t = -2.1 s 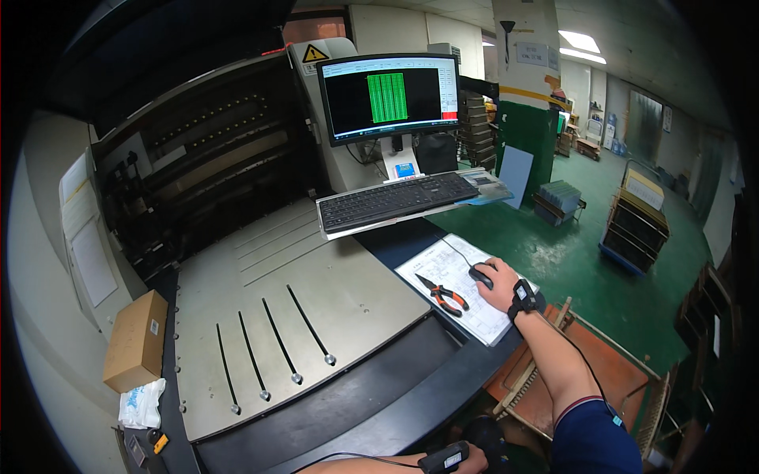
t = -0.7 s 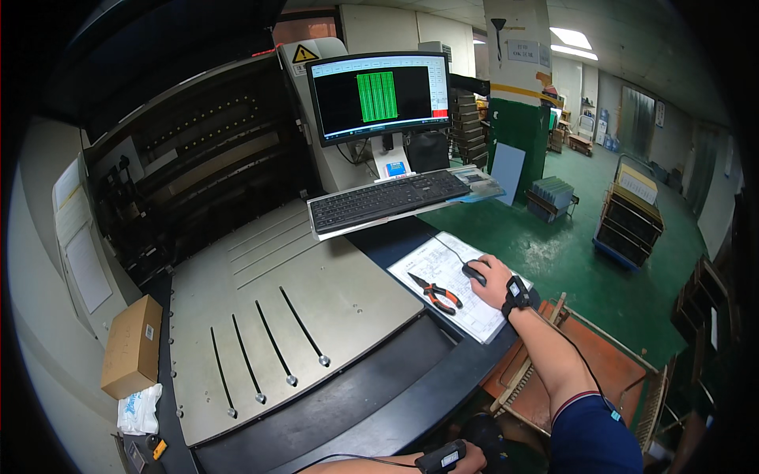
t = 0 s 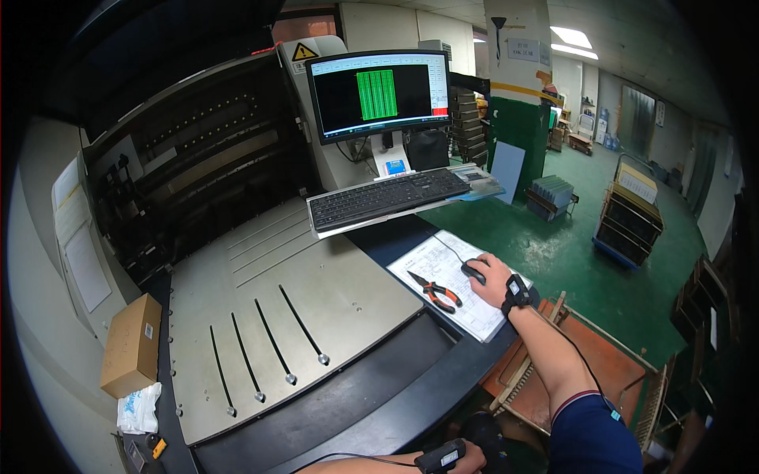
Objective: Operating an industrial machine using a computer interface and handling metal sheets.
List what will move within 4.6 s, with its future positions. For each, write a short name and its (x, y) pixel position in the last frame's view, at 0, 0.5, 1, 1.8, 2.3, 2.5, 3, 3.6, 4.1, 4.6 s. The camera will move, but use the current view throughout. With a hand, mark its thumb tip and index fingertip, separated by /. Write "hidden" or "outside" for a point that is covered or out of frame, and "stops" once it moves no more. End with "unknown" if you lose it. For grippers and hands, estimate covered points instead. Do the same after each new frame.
black wired computer mouse: (474, 273) (506, 275) (473, 271) (491, 276) (480, 273) (471, 271) (465, 271) (474, 273) stops
left hand: outside/(468, 473) outside/(475, 473) (475, 473)/(467, 471) outside/(468, 473) outside outside outside (473, 473)/(466, 471) (476, 473)/(469, 472) (481, 471)/(470, 472)
right hand: (474, 281)/(471, 265) (505, 284)/(507, 267) (473, 279)/(474, 264) (492, 285)/(493, 268) (481, 282)/(480, 265) (471, 281)/(470, 262) (466, 279)/(466, 263) (474, 280)/(472, 263) stops

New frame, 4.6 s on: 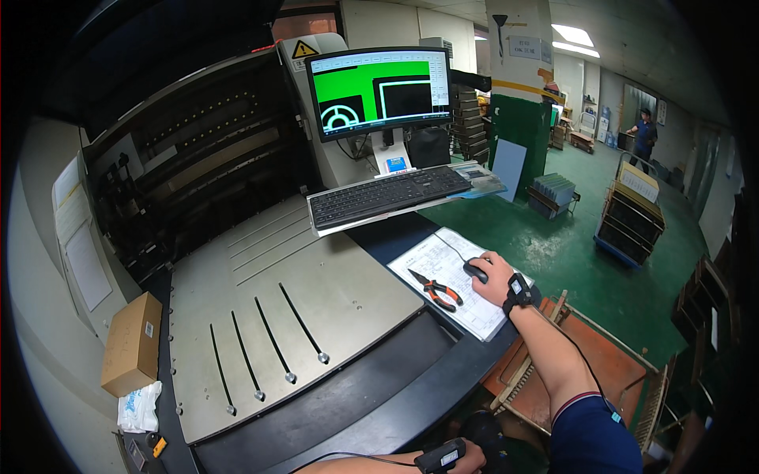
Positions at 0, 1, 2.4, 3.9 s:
black wired computer mouse: (476, 270) (475, 271) (493, 272) (475, 271)

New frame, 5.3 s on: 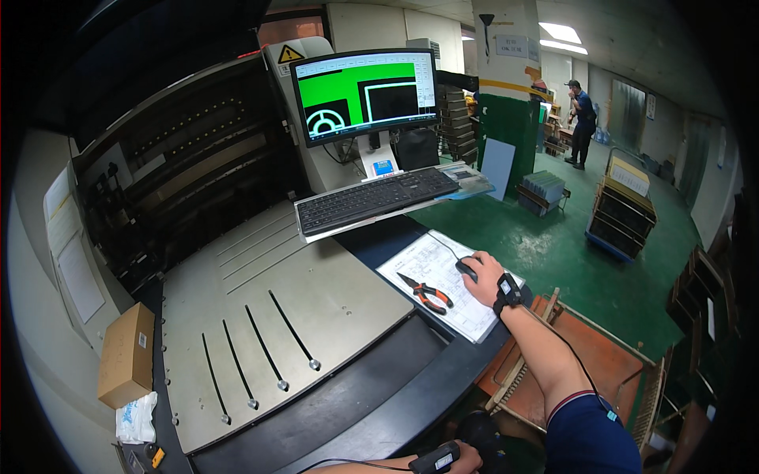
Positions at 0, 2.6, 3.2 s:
black wired computer mouse: (467, 269) (446, 269) (437, 269)
right hand: (462, 277)/(460, 262) (443, 277)/(440, 259) (439, 279)/(434, 263)

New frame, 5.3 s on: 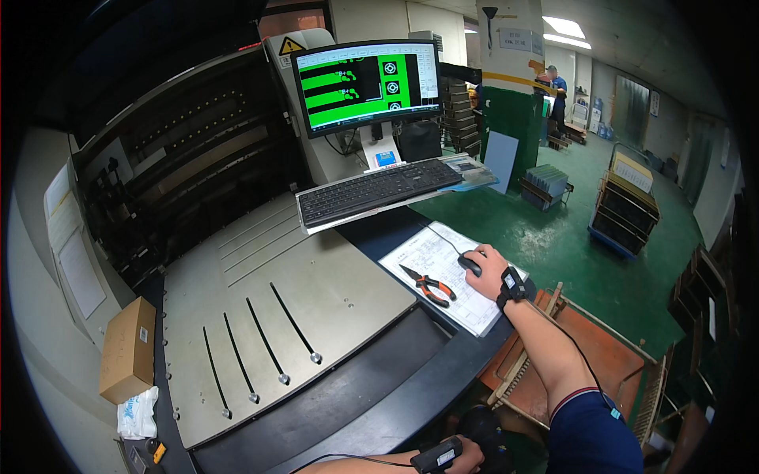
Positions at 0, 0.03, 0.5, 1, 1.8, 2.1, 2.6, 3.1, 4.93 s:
black wired computer mouse: (470, 263) (492, 265) (471, 262) (466, 262) (468, 263) (468, 262) (465, 259) (447, 256) (480, 263)
left hand: (461, 472)/(456, 470) (473, 471)/(468, 469) (468, 473)/(461, 473) (473, 471)/(465, 468) (473, 470)/(466, 467) (474, 471)/(466, 468) (475, 467)/(465, 469) (446, 470)/(441, 471) (477, 469)/(468, 467)
right hand: (479, 274)/(476, 258) (492, 275)/(490, 259) (481, 273)/(478, 258) (468, 271)/(464, 255) (469, 271)/(465, 255) (469, 271)/(465, 255) (464, 268)/(463, 251) (450, 265)/(449, 248) (480, 272)/(477, 256)

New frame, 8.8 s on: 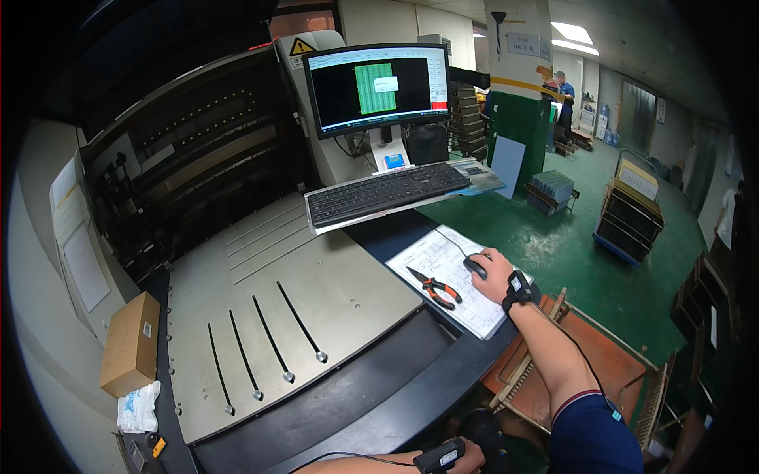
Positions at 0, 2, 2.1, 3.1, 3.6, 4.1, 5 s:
left hand: (484, 469)/(469, 469) outside outside/(443, 473) outside outside/(441, 471) outside/(442, 472) (475, 462)/(470, 458)

